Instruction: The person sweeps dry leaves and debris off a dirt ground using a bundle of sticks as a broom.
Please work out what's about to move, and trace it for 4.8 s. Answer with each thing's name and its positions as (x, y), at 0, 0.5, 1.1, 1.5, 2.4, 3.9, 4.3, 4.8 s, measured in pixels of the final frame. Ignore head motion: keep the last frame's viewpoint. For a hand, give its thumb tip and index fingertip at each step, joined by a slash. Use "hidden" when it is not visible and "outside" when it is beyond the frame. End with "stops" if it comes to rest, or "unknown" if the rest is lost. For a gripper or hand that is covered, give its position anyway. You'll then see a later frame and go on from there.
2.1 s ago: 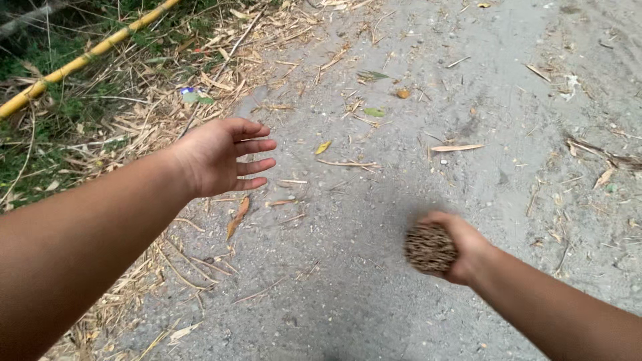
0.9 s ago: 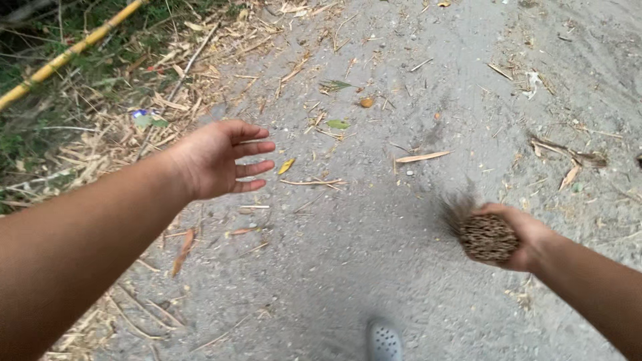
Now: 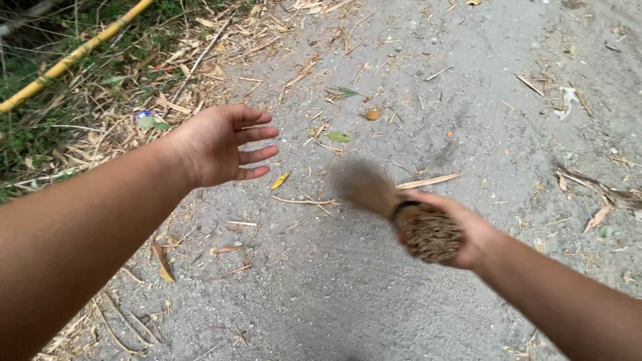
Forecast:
stick bundle broom: (401, 211) (431, 231) (316, 179) (508, 188) (486, 136) (558, 111) (487, 43) (563, 73)
left hand: (259, 113)/(267, 122) (225, 101)/(234, 111) (240, 61)/(250, 69) (305, 52)/(311, 61) (374, 4)/(376, 14) outside outside outside
right hand: (411, 196)/(407, 213) (420, 215)/(417, 228) (330, 178)/(324, 194) (499, 171)/(495, 186) (488, 130)/(480, 151) (552, 94)/(542, 115) (507, 26)/(481, 54) (556, 58)/(552, 72)

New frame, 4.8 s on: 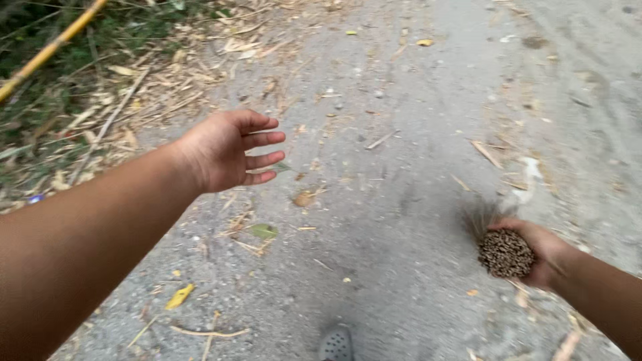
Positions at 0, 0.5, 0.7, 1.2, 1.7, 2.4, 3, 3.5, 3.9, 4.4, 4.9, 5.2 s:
stick bundle broom: (498, 244) (302, 207) (344, 175) (475, 157) (380, 112) (439, 96) (389, 42) (419, 58) (375, 26) (482, 11) (362, 27) outside
left hand: (267, 118)/(275, 126) (207, 84)/(218, 92) (248, 63)/(258, 73) (294, 51)/(300, 59) (323, 13)/(327, 23) outside/(316, 8) outside outside outside outside outside outside
right hand: (486, 224)/(485, 233) (316, 196)/(309, 215) (362, 171)/(354, 188) (466, 139)/(464, 150) (400, 101)/(392, 122) (430, 84)/(428, 103) (399, 29)/(393, 52) (407, 49)/(404, 71) (384, 17)/(382, 33) outside/(471, 16) (368, 17)/(366, 38) outside

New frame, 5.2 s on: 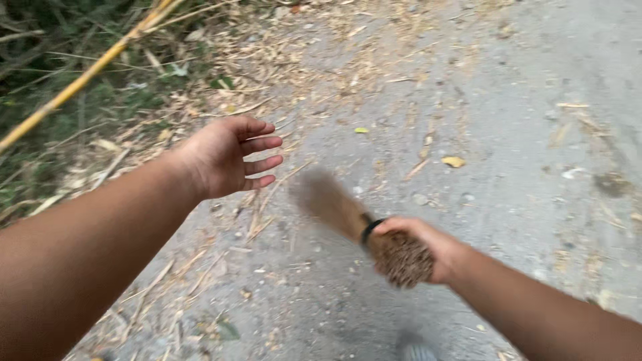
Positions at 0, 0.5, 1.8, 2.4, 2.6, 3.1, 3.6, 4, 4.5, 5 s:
stick bundle broom: (364, 229) (478, 200) (423, 155) (471, 89) (556, 89) (458, 84) (545, 57) (504, 73) (484, 13) (552, 28)
left hand: (263, 126)/(270, 131) (303, 104)/(309, 112) (338, 41)/(340, 48) (386, 0)/(387, 7) outside/(411, 6) outside outside outside outside outside
right hand: (378, 226)/(371, 240) (462, 182)/(458, 197) (411, 155)/(407, 170) (476, 76)/(468, 98) (548, 74)/(541, 91) (459, 75)/(452, 93) (545, 50)/(537, 69) (492, 67)/(488, 82) (498, 5)/(487, 22) (541, 18)/(537, 34)

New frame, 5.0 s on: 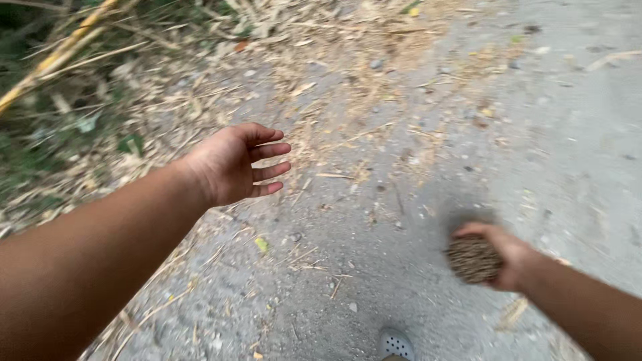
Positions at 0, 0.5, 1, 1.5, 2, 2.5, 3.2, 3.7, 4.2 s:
stick bundle broom: (473, 251) (379, 206) (565, 209) (376, 151) (547, 125) (432, 112) (575, 75) (420, 54) (518, 8)
left hand: (271, 133)/(282, 137) (316, 99)/(321, 106) (376, 68)/(379, 78) (321, 32)/(327, 43) outside/(406, 3) outside outside outside/(386, 29) outside/(530, 16)
right hand: (458, 231)/(455, 244) (395, 199)/(383, 219) (553, 191)/(543, 206) (379, 146)/(375, 161) (542, 111)/(533, 128) (421, 104)/(417, 119) (569, 57)/(557, 74) (419, 43)/(410, 59) outside/(500, 12)

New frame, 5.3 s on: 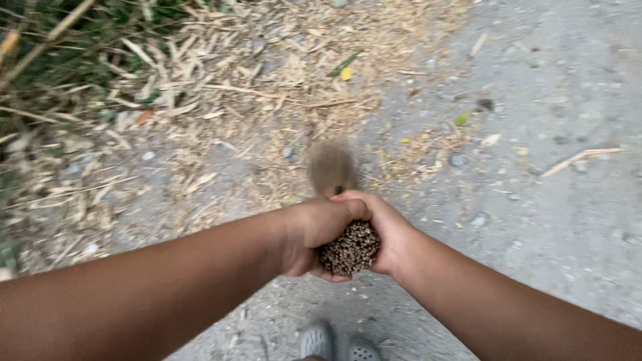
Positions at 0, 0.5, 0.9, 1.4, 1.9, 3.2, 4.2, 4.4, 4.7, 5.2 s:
stick bundle broom: (345, 229) (331, 215) (301, 163) (423, 156) (384, 112) (487, 80) (440, 35) (497, 44) (412, 41) outside
left hand: (369, 212)/(369, 225) (338, 194)/(341, 213) (323, 143)/(323, 158) (439, 128)/(437, 153) (408, 83)/(408, 103) (444, 35)/(432, 60) outside outside outside outside
right hand: (341, 194)/(330, 203) (327, 187)/(311, 196) (301, 134)/(291, 146) (431, 132)/(401, 138) (379, 94)/(367, 109) (482, 68)/(476, 88) (439, 14)/(439, 42) (493, 21)/(482, 36) (398, 30)/(396, 43) outside

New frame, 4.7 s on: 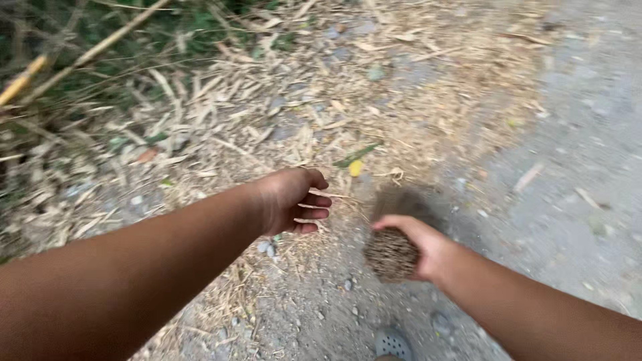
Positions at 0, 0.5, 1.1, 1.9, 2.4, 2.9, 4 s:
stick bundle broom: (395, 241) (433, 183) (396, 169) (561, 152) (456, 95) (610, 97) (606, 32)
left hand: (323, 182)/(328, 190) (353, 141)/(356, 147) (301, 119)/(303, 127) (389, 68)/(389, 76) (407, 55)/(408, 62) (486, 6)/(485, 13) outside
right hand: (379, 222)/(375, 231) (430, 173)/(424, 187) (385, 156)/(383, 166) (550, 132)/(544, 149) (458, 86)/(450, 103) (603, 83)/(592, 105) (599, 19)/(587, 45)

